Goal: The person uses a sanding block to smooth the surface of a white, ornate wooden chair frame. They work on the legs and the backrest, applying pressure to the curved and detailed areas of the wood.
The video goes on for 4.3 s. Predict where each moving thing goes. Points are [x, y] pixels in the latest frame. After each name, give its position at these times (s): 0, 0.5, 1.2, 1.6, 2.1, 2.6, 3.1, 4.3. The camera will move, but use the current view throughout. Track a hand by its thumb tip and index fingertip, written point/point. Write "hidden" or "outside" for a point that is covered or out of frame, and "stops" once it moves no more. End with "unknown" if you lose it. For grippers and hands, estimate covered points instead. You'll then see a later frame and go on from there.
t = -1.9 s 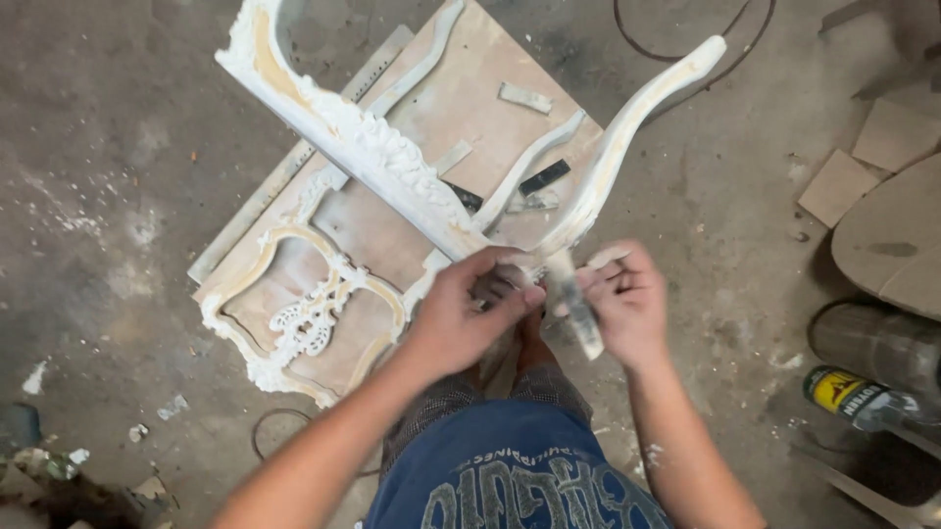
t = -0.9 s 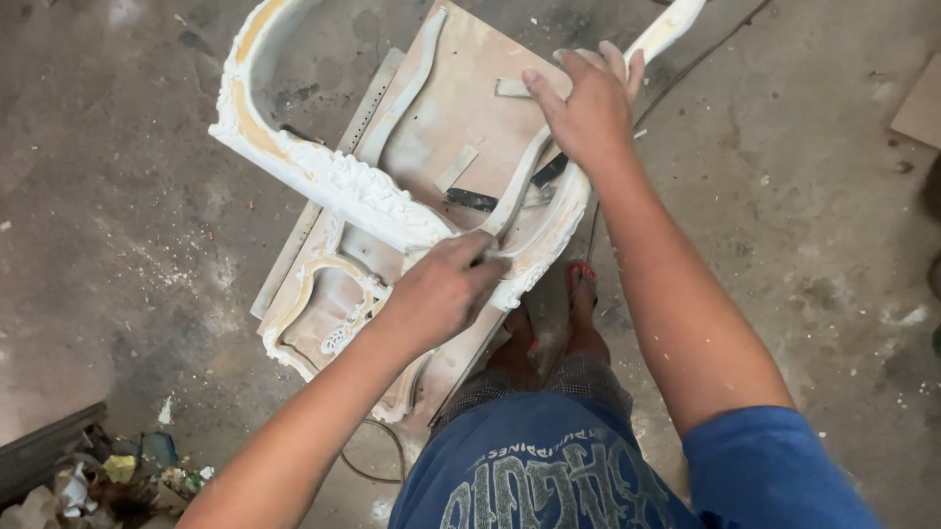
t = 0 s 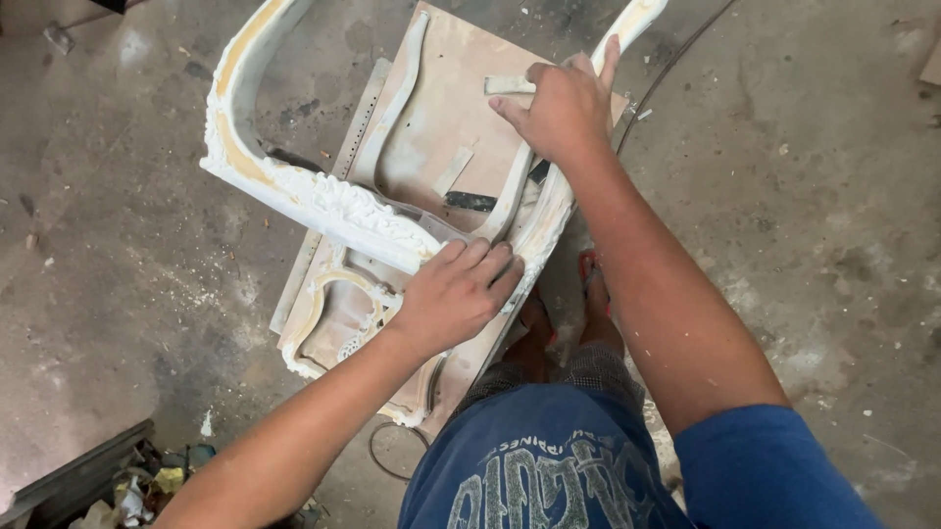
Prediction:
left hand: [499, 270]/[514, 261] [477, 290]/[505, 267] [513, 291]/[514, 269] [475, 292]/[496, 275] [509, 269]/[495, 282] [509, 267]/[497, 276] [509, 274]/[501, 270] [493, 290]/[512, 265]

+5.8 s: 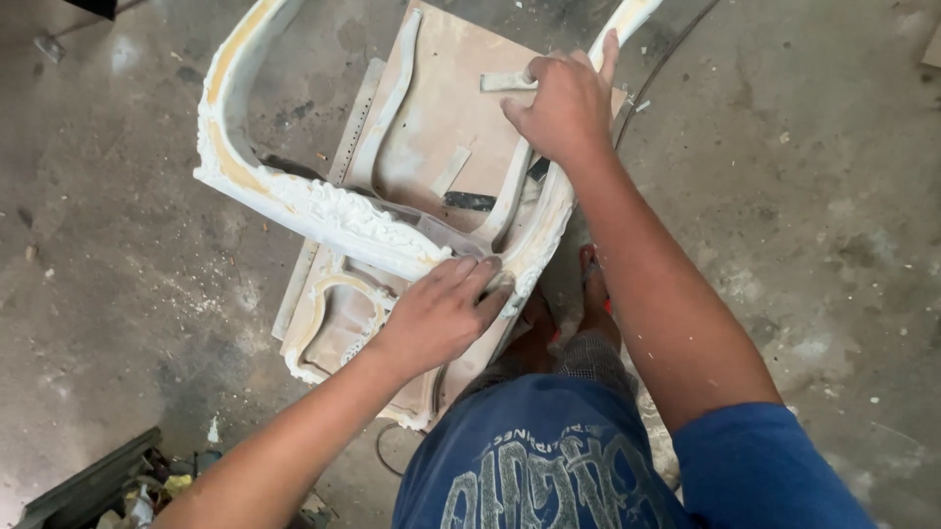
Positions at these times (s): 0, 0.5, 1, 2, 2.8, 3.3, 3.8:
left hand: [485, 294]/[501, 284] [494, 289]/[492, 280] [494, 277]/[498, 278] [497, 284]/[500, 281] [506, 277]/[502, 281] [508, 280]/[501, 282] [443, 308]/[443, 273]

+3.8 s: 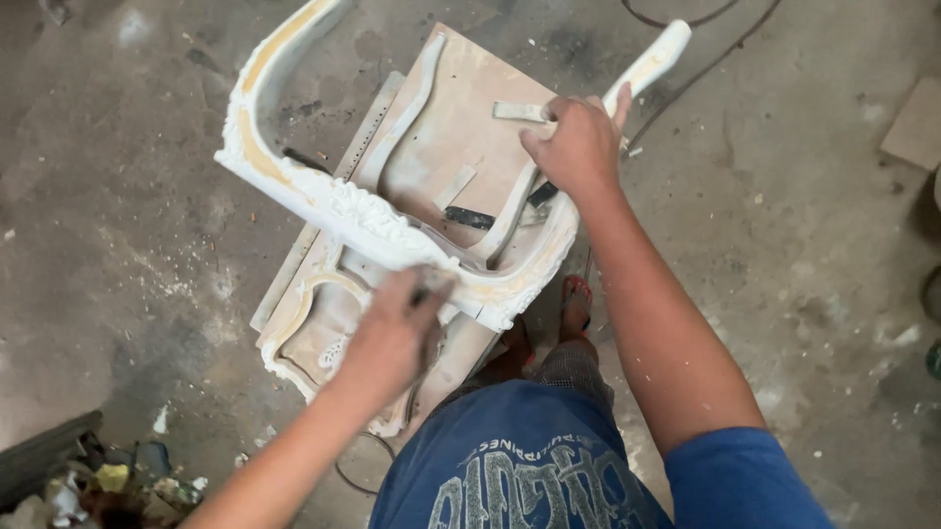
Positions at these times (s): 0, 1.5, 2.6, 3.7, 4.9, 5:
flat worn sanding block: [431, 285] hidden hidden hidden [308, 183] [312, 184]
left hand: [445, 315]/[450, 281] [436, 246]/[432, 244] [437, 308]/[444, 297] [325, 210]/[325, 205] [311, 194]/[301, 194] [313, 196]/[308, 197]
right hand: [521, 127]/[543, 124] [517, 179]/[521, 164] [513, 168]/[523, 159] [509, 158]/[526, 157] [512, 148]/[519, 147] [509, 146]/[515, 143]

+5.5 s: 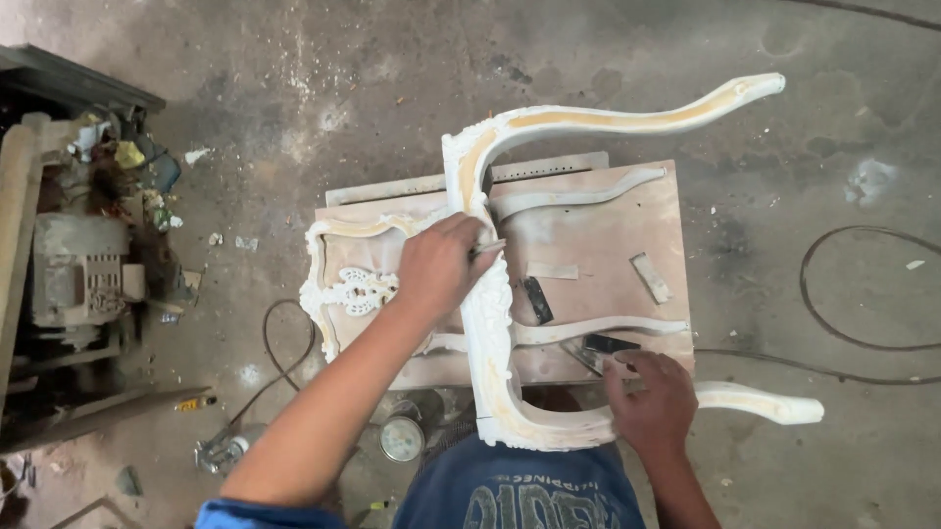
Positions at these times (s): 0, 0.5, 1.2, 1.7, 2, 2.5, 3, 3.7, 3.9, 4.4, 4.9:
flat worn sanding block: [488, 248] [470, 233] [465, 195] [458, 226] [498, 320] [548, 263] [517, 264] [499, 265] [498, 274] [501, 259] [494, 255]
left hand: [500, 248]/[476, 246] [494, 245]/[467, 247] [493, 200]/[460, 206] [498, 208]/[466, 213] [509, 294]/[497, 258] [488, 317]/[480, 289] [445, 187]/[426, 160] [446, 183]/[428, 153] [443, 186]/[427, 156] stops
right hand: [610, 363]/[618, 360] [610, 365]/[621, 356] [614, 367]/[624, 360] [613, 364]/[622, 358] [604, 364]/[620, 339] [539, 247]/[540, 250] [514, 232]/[518, 251] [499, 225]/[505, 235] [501, 244]/[507, 256] [502, 224]/[503, 237] [484, 212]/[496, 220]

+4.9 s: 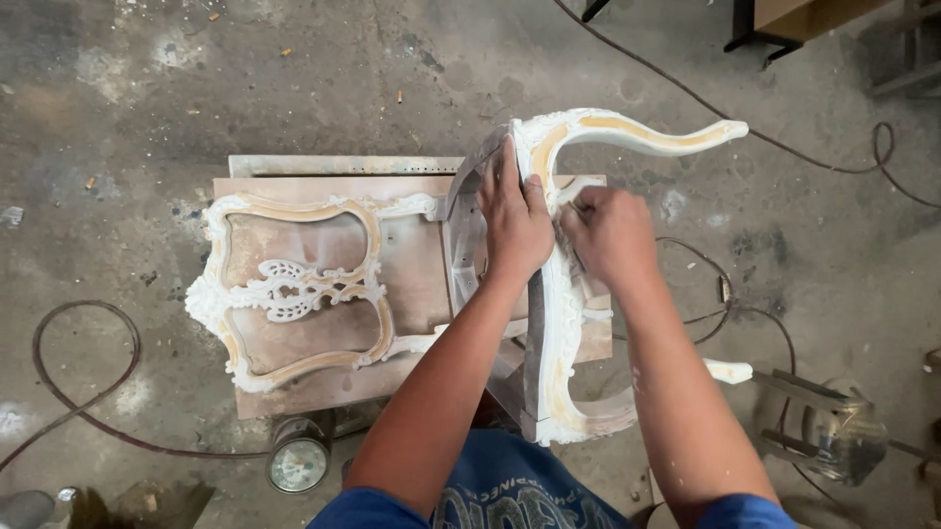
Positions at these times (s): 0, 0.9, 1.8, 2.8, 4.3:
flat worn sanding block: [573, 253] [592, 259] [596, 238] [576, 239] [588, 239]
left hand: [530, 179]/[505, 139] [531, 179]/[506, 139] [531, 172]/[506, 135] [538, 172]/[512, 137] [617, 325]/[520, 253]
right hand: [570, 208]/[575, 217] [567, 215]/[584, 230] [556, 207]/[565, 216] [550, 208]/[567, 219] [563, 249]/[579, 249]

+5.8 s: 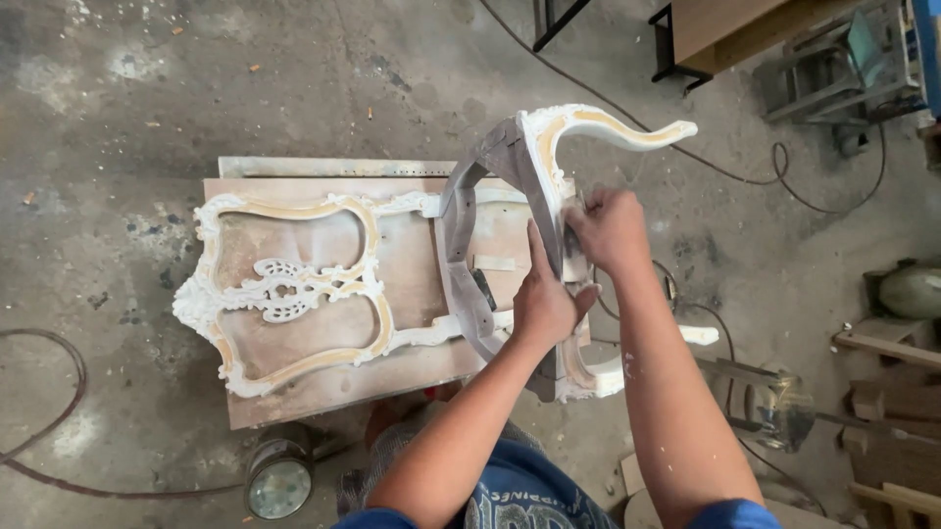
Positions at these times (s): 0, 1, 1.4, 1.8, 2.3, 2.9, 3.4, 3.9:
flat worn sanding block: [573, 244] [572, 246] [570, 275] [566, 262] [572, 289] [573, 267] [568, 255] [575, 250]
right hand: [574, 208]/[584, 219] [570, 208]/[573, 220] [572, 234]/[581, 244] [571, 217]/[575, 224] [569, 248]/[576, 254] [574, 231]/[578, 240] [569, 218]/[576, 230] [572, 220]/[588, 231]

